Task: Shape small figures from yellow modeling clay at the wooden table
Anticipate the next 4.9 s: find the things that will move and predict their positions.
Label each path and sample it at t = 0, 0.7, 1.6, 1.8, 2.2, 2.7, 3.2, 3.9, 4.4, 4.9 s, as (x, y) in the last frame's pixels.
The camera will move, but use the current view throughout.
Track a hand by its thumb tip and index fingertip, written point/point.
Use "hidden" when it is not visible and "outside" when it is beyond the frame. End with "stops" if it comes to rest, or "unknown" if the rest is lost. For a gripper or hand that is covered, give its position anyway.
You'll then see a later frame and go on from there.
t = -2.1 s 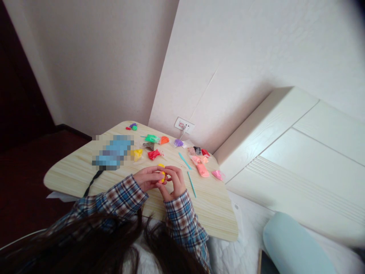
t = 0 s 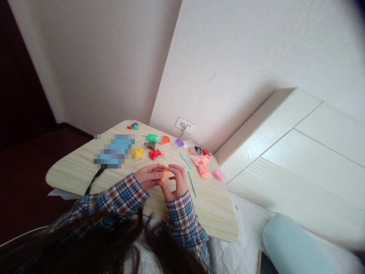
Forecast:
yellow and pink clay figure: (164, 176) (166, 175) (166, 175) (166, 176) (167, 177) (168, 181) (166, 185) (164, 189) stops
left hand: (165, 174)/(166, 169) (164, 176)/(168, 168) (164, 175)/(167, 168) (164, 175)/(167, 169) (165, 178)/(169, 174) (163, 180)/(170, 177) (162, 183)/(169, 180) (161, 186)/(174, 178) (160, 187)/(174, 178) (159, 191)/(175, 178)
right hand: (160, 182)/(165, 169) (162, 181)/(167, 169) (162, 182)/(167, 169) (163, 183)/(169, 169) (164, 183)/(169, 173) (163, 187)/(168, 175) (160, 190)/(166, 178) (157, 196)/(165, 180) (156, 199)/(167, 181) (159, 194)/(170, 181)

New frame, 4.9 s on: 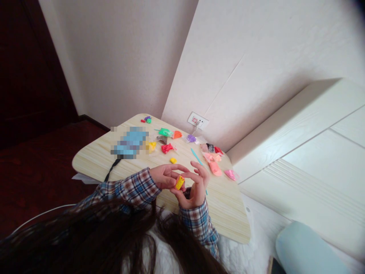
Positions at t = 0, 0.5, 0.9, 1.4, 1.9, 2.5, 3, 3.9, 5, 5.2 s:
yellow and pink clay figure: (180, 183) (180, 183) (182, 181) (182, 178) (181, 180) (181, 180) (182, 182) (181, 178) stops
left hand: (172, 184)/(187, 173) (174, 186)/(188, 175) (176, 183)/(189, 173) (176, 180)/(188, 170) (175, 184)/(185, 172) (177, 188)/(185, 175) (179, 187)/(183, 177) (179, 177)/(184, 173) stops
right hand: (172, 187)/(182, 176) (171, 188)/(181, 175) (174, 186)/(183, 172) (178, 183)/(184, 170) (184, 187)/(183, 173) (184, 184)/(183, 175) (188, 183)/(184, 176) (176, 182)/(183, 171) stops

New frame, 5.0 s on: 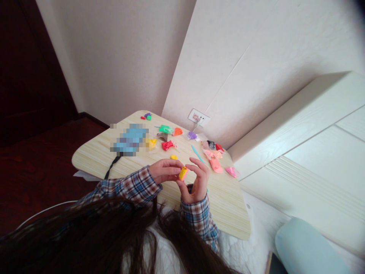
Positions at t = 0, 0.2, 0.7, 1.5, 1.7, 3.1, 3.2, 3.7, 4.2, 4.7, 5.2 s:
yellow and pink clay figure: (183, 174) (183, 173) (182, 171) (183, 170) (183, 170) (185, 171) (185, 171) (186, 171) (186, 171) (185, 169) (181, 164)
left hand: (181, 171)/(184, 173) (180, 172)/(182, 171) (179, 174)/(185, 167) (184, 177)/(184, 168) (183, 177)/(184, 169) (184, 175)/(185, 167) (184, 175)/(184, 167) (182, 175)/(184, 168) (181, 171)/(183, 166) (179, 167)/(180, 164) (181, 164)/(179, 161)
right hand: (179, 179)/(186, 167) (178, 179)/(186, 166) (181, 179)/(186, 163) (186, 176)/(189, 172) (187, 175)/(189, 170) (188, 176)/(191, 171) (188, 176)/(191, 171) (190, 177)/(191, 172) (188, 177)/(190, 172) (187, 177)/(189, 172) (184, 170)/(184, 166)

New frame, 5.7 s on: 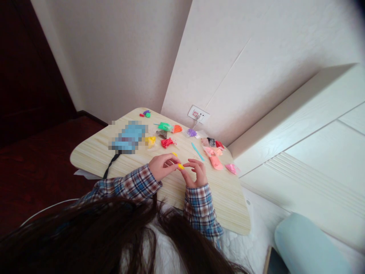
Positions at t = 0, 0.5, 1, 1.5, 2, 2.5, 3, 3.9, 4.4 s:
yellow and pink clay figure: (180, 167) (175, 171) (173, 172) (174, 170) (173, 169) (172, 171) (174, 170) hidden hidden
small lump of yellow clay: (175, 155) (175, 155) (175, 155) (174, 155) (172, 158) (171, 162) (169, 160) (175, 164) (178, 165)
left hand: (179, 166)/(180, 164) (174, 161)/(177, 159) (168, 159)/(171, 154) (165, 167)/(176, 164) (165, 165)/(174, 161) (164, 164)/(172, 163) (168, 164)/(173, 161) (172, 167)/(178, 161) (176, 169)/(180, 165)
right hand: (182, 170)/(184, 167) (174, 172)/(178, 171) (173, 175)/(176, 170) (173, 175)/(177, 169) (174, 172)/(177, 170) (175, 174)/(175, 172) (176, 172)/(178, 167) (177, 170)/(180, 166) (181, 169)/(181, 169)

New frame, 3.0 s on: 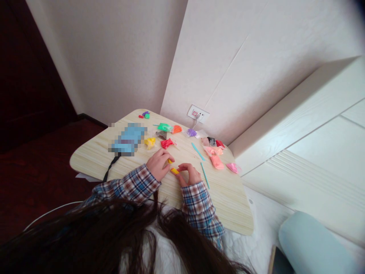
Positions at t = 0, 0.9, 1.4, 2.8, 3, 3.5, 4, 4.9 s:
small lump of yellow clay: (169, 161) (175, 164) (178, 166) stops
left hand: (168, 164)/(173, 162) (173, 167)/(178, 162) (176, 169)/(180, 165) (178, 170)/(183, 167) stops
right hand: (176, 173)/(179, 168) (178, 171)/(180, 166) (181, 170)/(181, 169) stops

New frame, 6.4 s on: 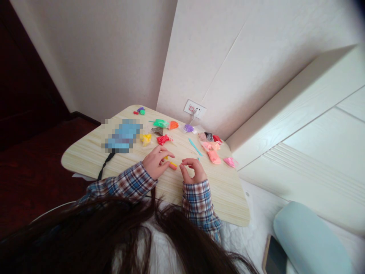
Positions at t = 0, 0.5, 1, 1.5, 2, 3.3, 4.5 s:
yellow and pink clay figure: (173, 166) (174, 166) (180, 162) (182, 166) (182, 166) (182, 166) (181, 162)
small lump of yellow clay: (163, 160) (168, 161) (170, 156) stops
left hand: (169, 161)/(174, 158) (174, 167)/(173, 164) (177, 164)/(179, 160) (178, 166)/(181, 162) (179, 167)/(180, 163) (178, 166)/(181, 163) (178, 163)/(178, 159)
right hand: (182, 165)/(182, 166) (186, 164)/(184, 165) (192, 166)/(188, 164) (191, 168)/(187, 164) (190, 167)/(186, 163) (190, 168)/(188, 163) (181, 167)/(182, 161)

